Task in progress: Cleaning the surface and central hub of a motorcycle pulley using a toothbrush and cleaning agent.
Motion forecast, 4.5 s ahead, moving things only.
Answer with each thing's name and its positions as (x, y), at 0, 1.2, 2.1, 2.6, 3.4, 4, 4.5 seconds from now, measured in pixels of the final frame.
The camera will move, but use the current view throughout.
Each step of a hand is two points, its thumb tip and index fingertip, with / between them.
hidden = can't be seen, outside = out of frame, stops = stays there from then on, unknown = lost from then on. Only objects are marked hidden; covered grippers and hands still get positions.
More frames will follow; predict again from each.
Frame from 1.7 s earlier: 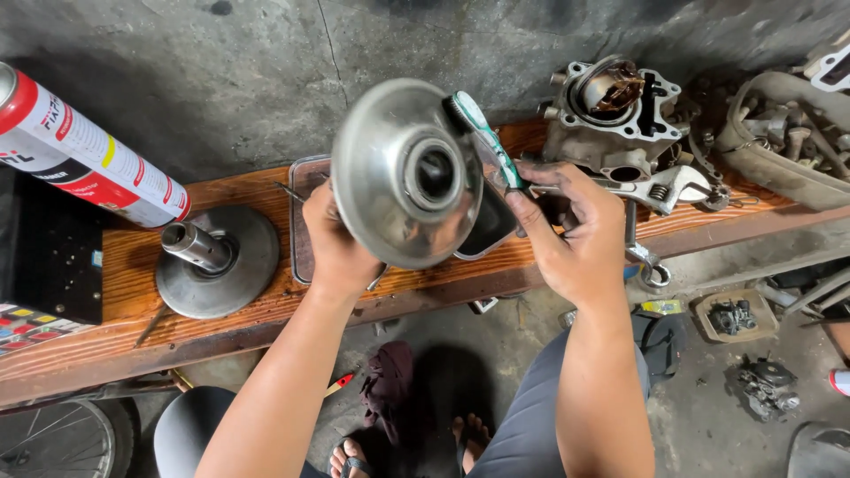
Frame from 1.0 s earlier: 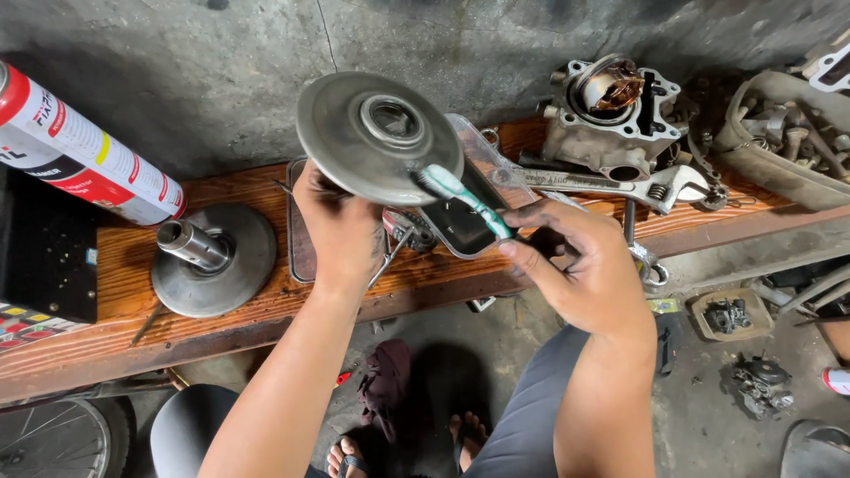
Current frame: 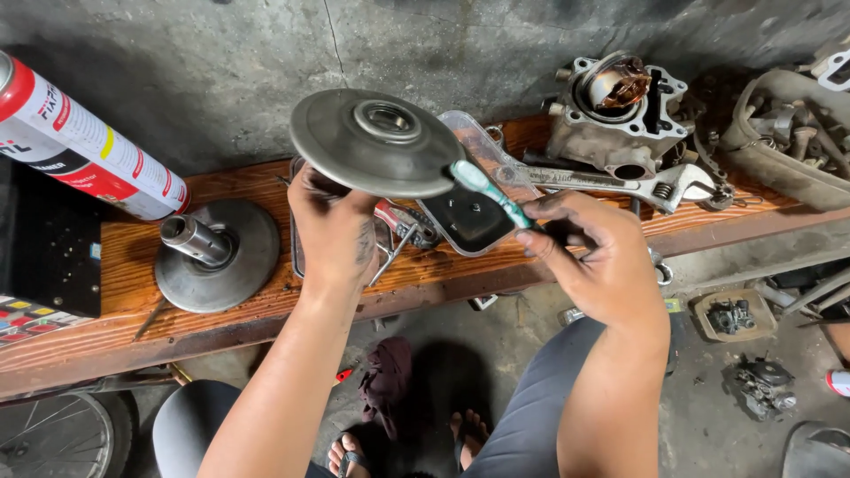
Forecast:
metal pulley half with short hollow hub: (377, 142) (413, 157) (405, 167) (409, 167) (407, 165) stops
green and white toothbrush: (509, 207) (487, 181) (529, 166) (496, 222) (503, 211) (499, 208) (494, 199)
left hand: (397, 174)/(367, 151) (409, 194)/(409, 134) (409, 197)/(417, 140) (419, 195)/(425, 137) (419, 192)/(420, 134) (417, 186)/(413, 128) (424, 184)/(408, 135)
right hand: (522, 232)/(533, 224) (485, 190)/(487, 183) (540, 192)/(538, 175) (518, 238)/(512, 236) (513, 224)/(514, 221) (510, 223)/(509, 221) (507, 214)/(503, 206)

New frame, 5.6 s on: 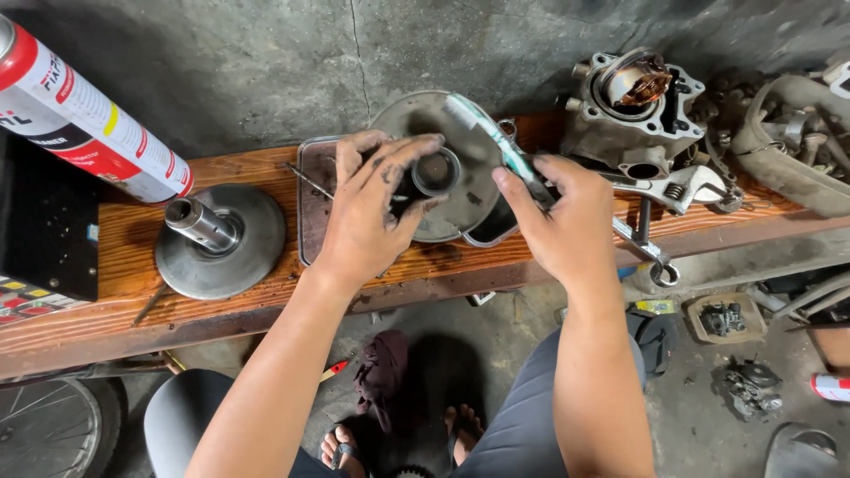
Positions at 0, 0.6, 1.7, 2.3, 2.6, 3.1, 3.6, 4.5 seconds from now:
metal pulley half with short hollow hub: (433, 166) (454, 157) (407, 155) (407, 155) (416, 156) (415, 151) (418, 151) (409, 141)
green and white toothbrush: (509, 150) (562, 128) (552, 156) (498, 186) (557, 160) (480, 217) (466, 189) (458, 192)
left hand: (443, 197)/(438, 140) (420, 202)/(409, 166) (331, 150)/(352, 163) (346, 142)/(358, 153) (338, 167)/(350, 163) (348, 175)/(351, 167) (370, 170)/(376, 144) (362, 167)/(366, 139)
right hand: (498, 175)/(515, 182) (506, 163)/(517, 186) (557, 186)/(567, 165) (510, 196)/(503, 189) (569, 193)/(581, 164) (490, 254)/(498, 235) (470, 220)/(485, 218) (459, 220)/(470, 220)

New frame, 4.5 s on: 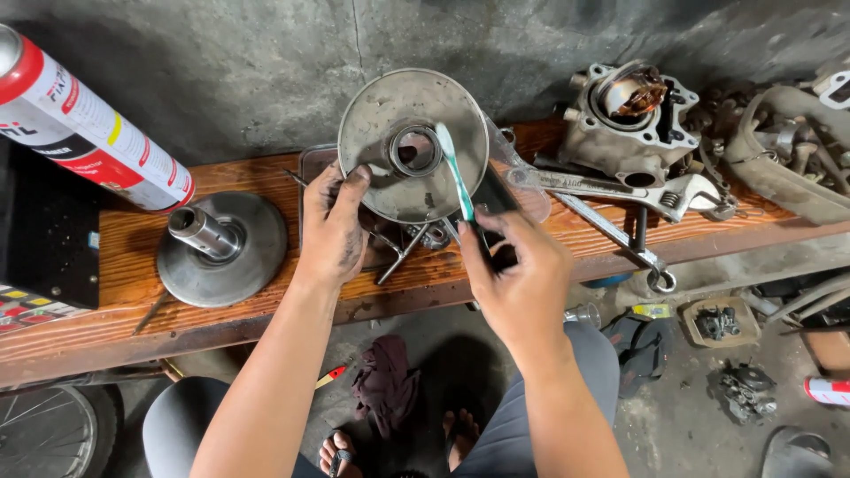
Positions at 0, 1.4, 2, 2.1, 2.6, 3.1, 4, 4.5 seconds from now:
metal pulley half with short hollow hub: (413, 146) (416, 157) (407, 151) (408, 150) (400, 142) (400, 143) (405, 161) (407, 172)
green and white toothbrush: (464, 197) (480, 179) (462, 158) (474, 171) (512, 180) (497, 183) (493, 204) (446, 163)
left hand: (367, 172)/(370, 144) (365, 174)/(380, 147) (352, 167)/(368, 139) stops
right hand: (464, 224)/(475, 224) (485, 197)/(498, 205) (466, 179)/(476, 181) (481, 192)/(492, 193) (519, 209)/(536, 202) (510, 219)/(517, 206) (503, 222)/(513, 218) (460, 175)/(462, 175)

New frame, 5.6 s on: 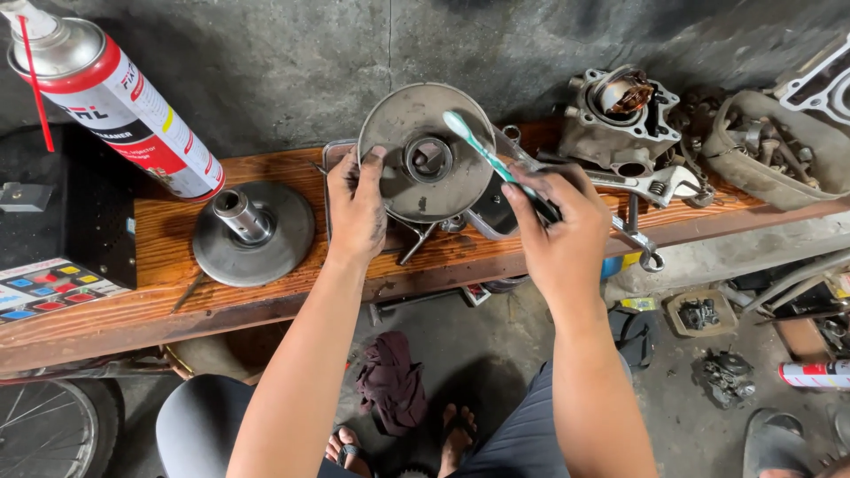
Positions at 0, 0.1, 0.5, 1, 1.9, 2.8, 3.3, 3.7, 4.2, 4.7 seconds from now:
metal pulley half with short hollow hub: (426, 153) (425, 150) (426, 154) (416, 145) (416, 133) (407, 129) (414, 129) (422, 135) (425, 138) (427, 132)
green and white toothbrush: (498, 166) (498, 179) (474, 160) (537, 166) (502, 189) (485, 188) (523, 176) (491, 178) (485, 165) (493, 163)
clear plastic tub of dark cleaning fluid: (493, 197) (493, 197) (493, 197) (493, 197) (493, 197) (464, 196) stops
left hand: (370, 156)/(386, 147) (369, 155)/(384, 146) (374, 152)/(387, 144) (363, 147)/(374, 131) (365, 141)/(381, 137) (357, 140)/(375, 141) (374, 149)/(379, 138) (358, 138)/(371, 121) (361, 145)/(375, 132) (366, 149)/(377, 129)
right hand: (506, 181)/(512, 179) (507, 194)/(513, 192) (486, 177)/(490, 173) (552, 190)/(554, 180) (514, 202)/(512, 198) (491, 200)/(494, 197) (537, 197)/(535, 186) (500, 194)/(499, 183) (493, 183)/(495, 176) (506, 182)/(506, 173)

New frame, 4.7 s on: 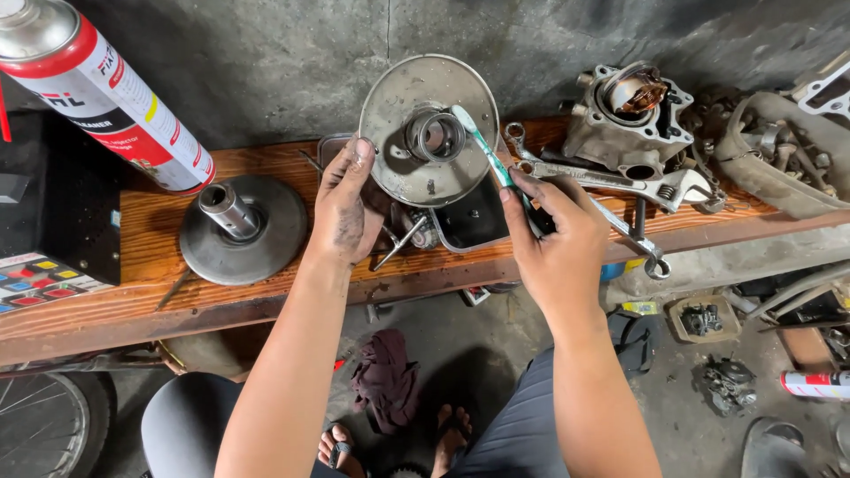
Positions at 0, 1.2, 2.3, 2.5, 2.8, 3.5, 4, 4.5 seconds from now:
metal pulley half with short hollow hub: (429, 130) (427, 132) (429, 131) (424, 134) (417, 132) (404, 124) (403, 127) (420, 131)
green and white toothbrush: (497, 166) (501, 196) (470, 208) (470, 213) (532, 201) (483, 190) (505, 203) (496, 200)
left hand: (363, 147)/(376, 126) (366, 148)/(377, 121) (407, 184)/(377, 131) (400, 184)/(371, 121) (400, 195)/(362, 111) (391, 188)/(346, 111) (336, 141)/(353, 115) (355, 143)/(381, 111)
right hand: (510, 186)/(511, 176) (518, 211)/(510, 198) (483, 226)/(480, 215) (484, 230)/(479, 218) (547, 221)/(546, 209) (491, 203)/(491, 198) (516, 222)/(520, 211) (520, 217)/(512, 197)

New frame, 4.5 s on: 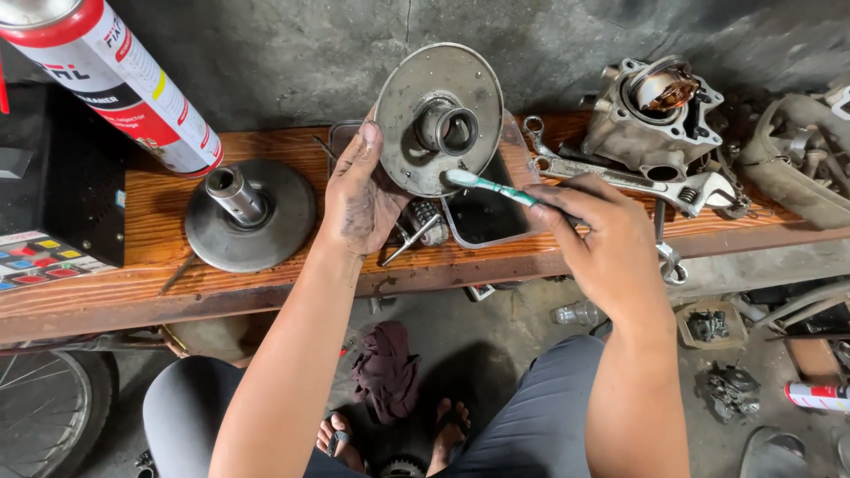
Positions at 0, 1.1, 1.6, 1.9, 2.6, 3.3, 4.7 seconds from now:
metal pulley half with short hollow hub: (440, 119) (495, 104) (483, 107) (482, 113) (481, 117) (468, 103) (473, 109)
green and white toothbrush: (515, 195) (506, 189) (517, 200) (486, 183) (487, 185) (532, 190) (468, 190)
left hand: (371, 129)/(399, 96) (430, 98)/(455, 61) (416, 113)/(440, 74) (412, 116)/(437, 78) (408, 115)/(421, 88) (402, 116)/(420, 70) (408, 122)/(420, 73)
right hand: (540, 215)/(533, 193) (521, 212)/(523, 188) (537, 224)/(536, 200) (503, 209)/(504, 181) (504, 199)/(500, 185) (549, 207)/(550, 190) (470, 223)/(487, 216)

